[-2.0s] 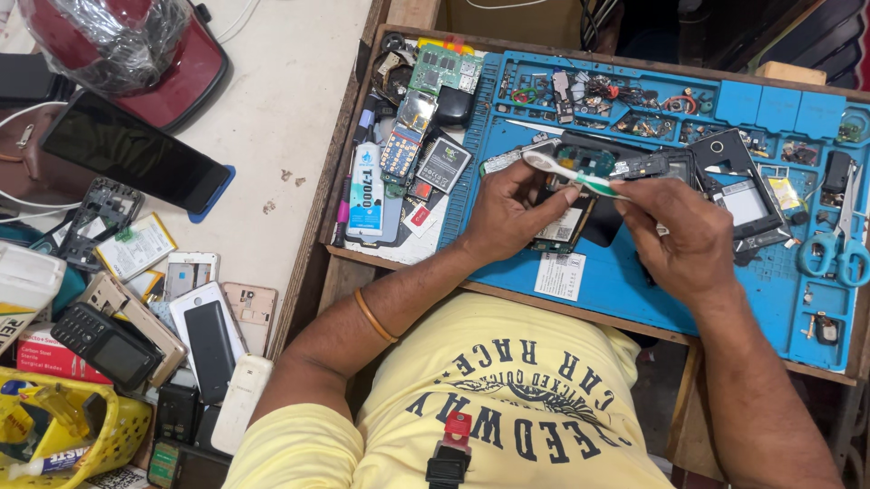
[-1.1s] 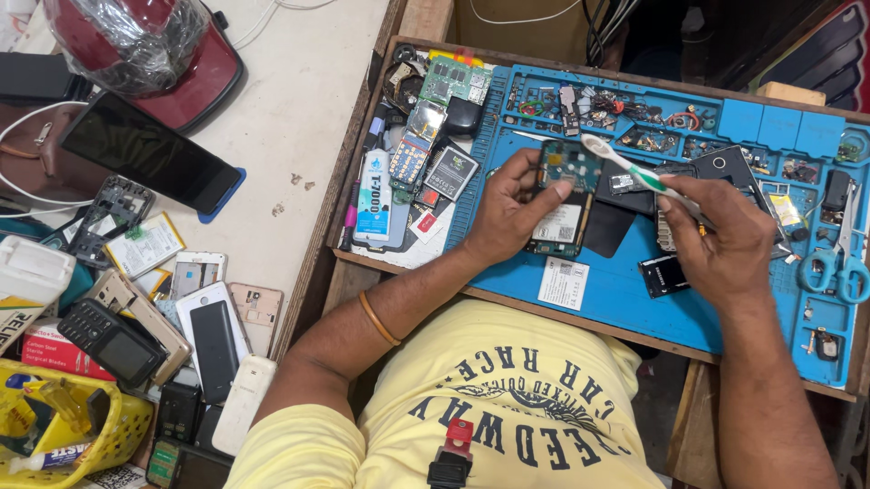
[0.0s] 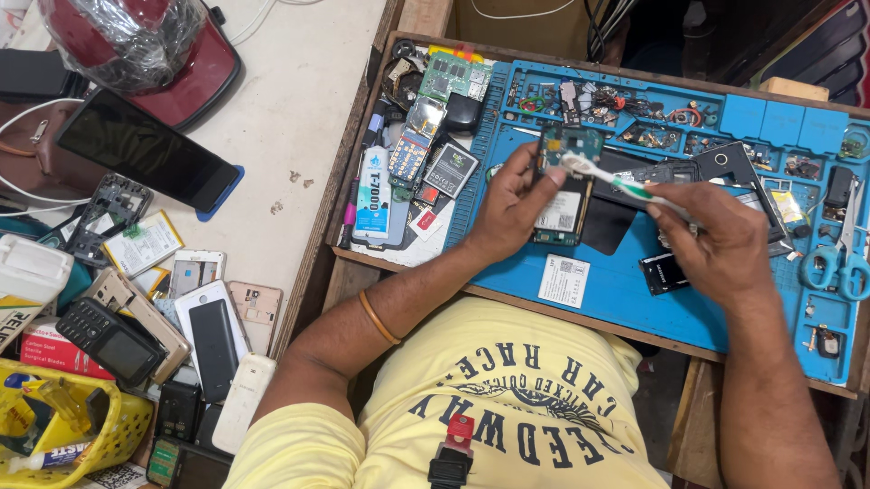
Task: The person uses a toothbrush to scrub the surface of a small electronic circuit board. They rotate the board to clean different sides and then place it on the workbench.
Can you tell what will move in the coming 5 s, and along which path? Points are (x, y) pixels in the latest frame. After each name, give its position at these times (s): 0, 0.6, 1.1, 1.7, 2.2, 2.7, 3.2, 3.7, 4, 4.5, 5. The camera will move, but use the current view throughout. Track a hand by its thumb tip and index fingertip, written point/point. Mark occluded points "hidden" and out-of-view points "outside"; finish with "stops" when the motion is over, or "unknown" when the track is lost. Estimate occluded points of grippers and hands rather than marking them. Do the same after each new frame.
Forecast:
green and white toothbrush: (631, 189) (620, 193) (636, 188) (627, 200) (627, 195) (625, 188) (644, 181) (573, 129) (568, 140) (602, 122) (581, 132)
opened smartphone with exposed circuit board: (564, 186) (568, 194) (547, 176) (551, 180) (561, 187) (573, 198) (575, 203) (575, 192) (585, 203) (613, 190) (608, 189)
left hand: (556, 177)/(564, 152) (562, 185)/(566, 157) (538, 156)/(545, 144) (539, 157)/(547, 148) (550, 166)/(562, 154) (562, 178)/(569, 159) (571, 189)/(577, 169) (564, 183)/(569, 157) (575, 195)/(582, 159) (586, 212)/(595, 193) (579, 206)/(592, 191)
right hand: (652, 209)/(652, 189) (646, 213)/(646, 193) (658, 211)/(660, 193) (655, 220)/(655, 200) (651, 210)/(652, 188) (647, 211)/(648, 187) (660, 199)/(666, 180) (608, 217)/(599, 220) (609, 218)/(603, 229) (639, 205)/(626, 219) (627, 215)/(619, 226)

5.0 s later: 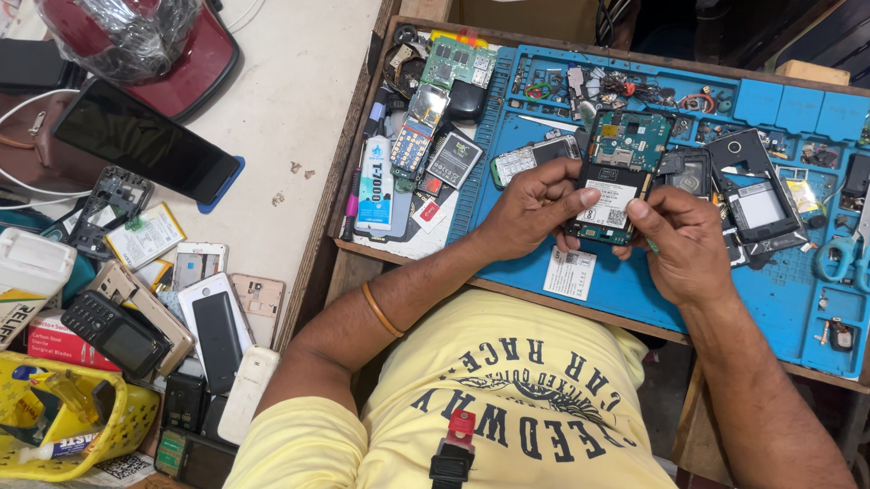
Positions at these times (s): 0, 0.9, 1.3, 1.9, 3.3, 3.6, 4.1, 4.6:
green and white toothbrush: (590, 118) (602, 170) (620, 163) (620, 165) (592, 143) (600, 152) (662, 140) (663, 153)
opened smartphone with exposed circuit board: (617, 178) (595, 236) (605, 231) (603, 230) (586, 210) (589, 216) (636, 207) (633, 211)
left hand: (587, 196)/(600, 180) (595, 215)/(601, 199) (598, 214)/(611, 205) (596, 210)/(608, 207) (583, 193)/(597, 183) (587, 202)/(599, 189) (592, 215)/(599, 182) (435, 139)/(407, 94)
right hand: (637, 206)/(628, 217) (618, 223)/(614, 223) (635, 212)/(627, 220) (635, 209)/(626, 224) (618, 218)/(608, 222) (614, 219)/(607, 219) (662, 201)/(661, 209) (653, 204)/(657, 210)

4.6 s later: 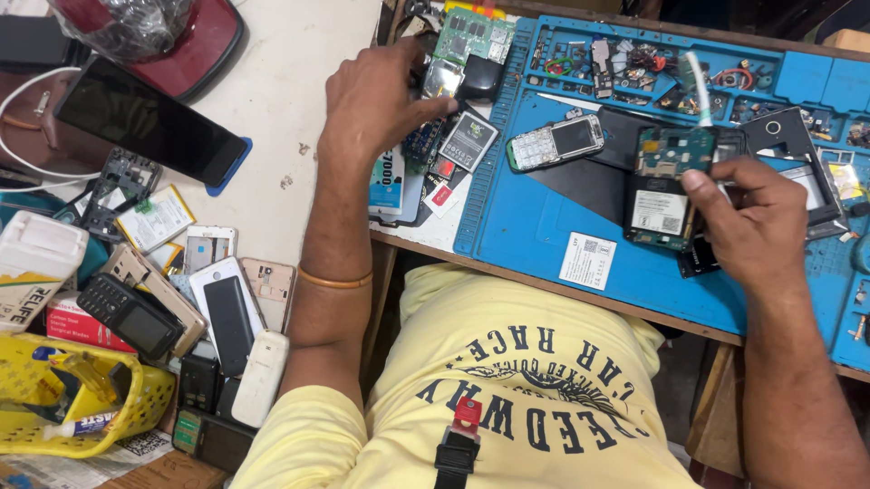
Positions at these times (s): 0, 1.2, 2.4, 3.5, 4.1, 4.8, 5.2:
green and white toothbrush: (705, 120) (704, 136) (691, 140) (769, 122) (686, 234) (683, 221) (731, 174)
blue keypad circuit board with small display: (431, 106) (440, 84) (630, 189) (664, 151) (640, 172) (625, 180) (629, 206)
rubber-banded bundle of green circuit boards: (454, 71) (442, 84) (645, 169) (577, 113) (444, 135) (436, 164) (436, 164)
left hand: (449, 108)/(419, 58) (452, 78)/(423, 16) (603, 225)/(626, 175) (560, 173)/(562, 112) (431, 165)/(416, 131) (458, 152)/(444, 104) (594, 209)/(611, 183)
right hand: (690, 178)/(695, 184) (673, 186)/(690, 179) (638, 198)/(654, 190) (708, 181)/(720, 182) (668, 218)/(692, 243) (663, 219)/(678, 226) (657, 221)/(680, 210)

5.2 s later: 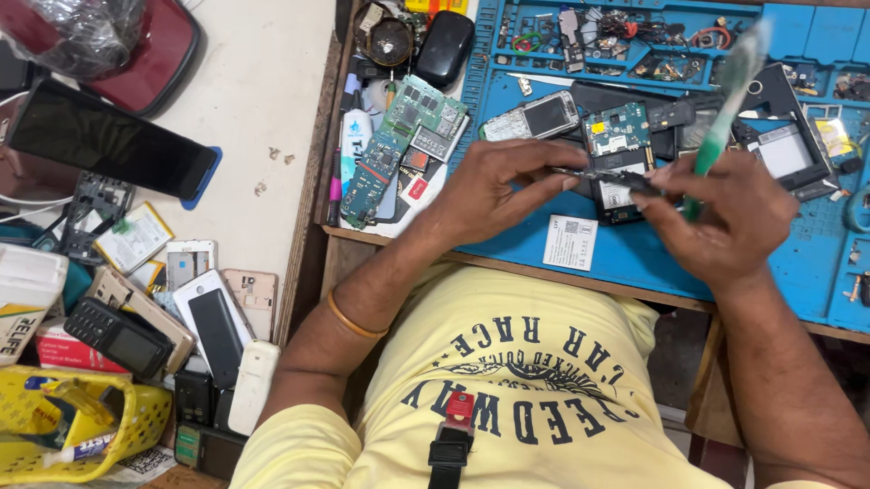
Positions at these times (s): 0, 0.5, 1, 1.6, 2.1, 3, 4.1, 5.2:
green and white toothbrush: (718, 133) (694, 115) (694, 113) (658, 138) (654, 121) (654, 119) (646, 121) (636, 127)
left hand: (571, 184)/(588, 154) (585, 193)/(603, 191) (584, 197)/(600, 195) (590, 209)/(591, 195) (593, 212)/(596, 199) (599, 226)/(599, 171) (594, 213)/(591, 187) (577, 185)/(585, 145)
right hand: (640, 190)/(664, 177) (670, 147)/(659, 145) (664, 149)/(657, 141) (608, 182)/(620, 162) (619, 174)/(634, 165) (637, 169)/(631, 163) (637, 168)/(637, 172) (628, 175)/(614, 171)

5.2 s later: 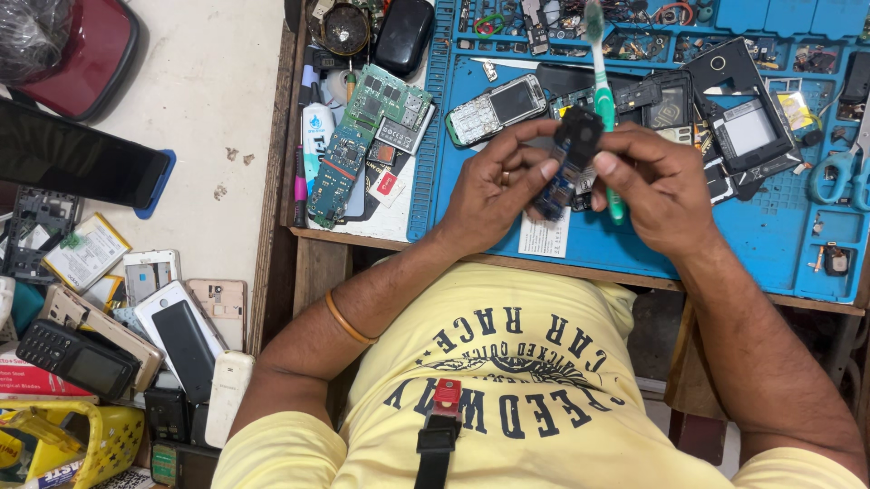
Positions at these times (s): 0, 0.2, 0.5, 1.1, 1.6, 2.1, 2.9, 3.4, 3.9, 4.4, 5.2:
green and white toothbrush: (605, 107) (608, 100) (598, 107) (613, 102) (589, 118) (593, 116) (601, 113) (589, 119) (600, 107) (588, 84) (603, 89)
blue keypad circuit board with small display: (565, 166) (548, 152) (542, 154) (562, 159) (552, 179) (556, 177) (556, 164) (554, 145) (570, 138) (585, 140) (594, 123)
left hand: (548, 171)/(555, 128) (528, 155)/(558, 131) (519, 152)/(562, 154) (545, 168)/(568, 163) (553, 174)/(563, 168) (549, 177)/(564, 168) (537, 162)/(563, 155) (534, 153)/(557, 138) (554, 176)/(565, 152) (561, 192)/(573, 152) (558, 191)/(568, 162)
right hand: (599, 159)/(584, 154) (576, 171)/(574, 139) (568, 175)/(573, 140) (598, 155)/(595, 145) (576, 177)/(576, 164) (583, 170)/(582, 157) (585, 157)/(582, 151) (571, 173)/(575, 163) (583, 164)/(586, 158) (584, 162)/(593, 160) (592, 152)/(595, 148)

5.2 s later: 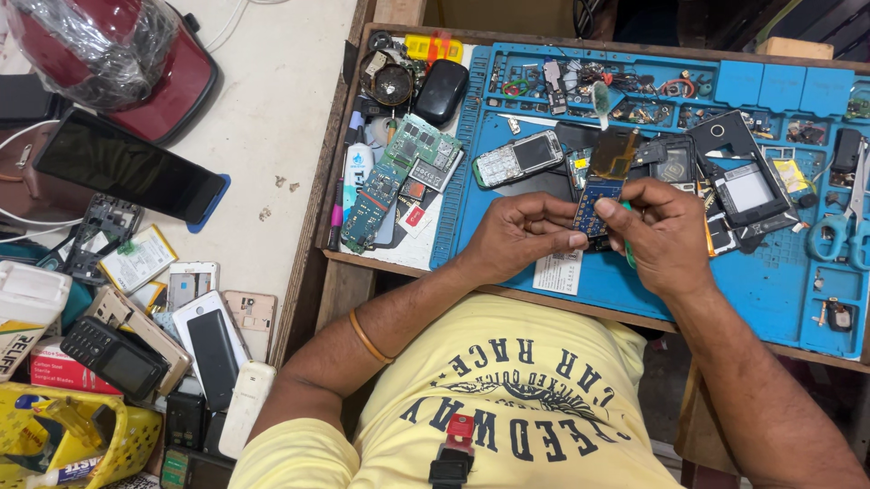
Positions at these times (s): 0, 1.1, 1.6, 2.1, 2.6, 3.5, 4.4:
green and white toothbrush: (610, 156) (612, 177) (642, 153) (617, 165) (615, 167) (622, 171) (632, 162)
blue keypad circuit board with small display: (604, 183) (604, 161) (578, 148) (578, 156) (581, 162) (583, 164) (631, 163)
left hand: (571, 240)/(580, 215) (572, 226)/(567, 169) (559, 205)/(557, 161) (556, 204)/(555, 165) (559, 209)/(559, 168) (557, 213)/(559, 176) (573, 229)/(582, 178)
right hand: (602, 207)/(604, 204) (610, 208)/(605, 205) (613, 197)/(611, 184) (576, 221)/(586, 187) (574, 224)/(584, 195) (574, 224)/(587, 209) (619, 191)/(628, 203)

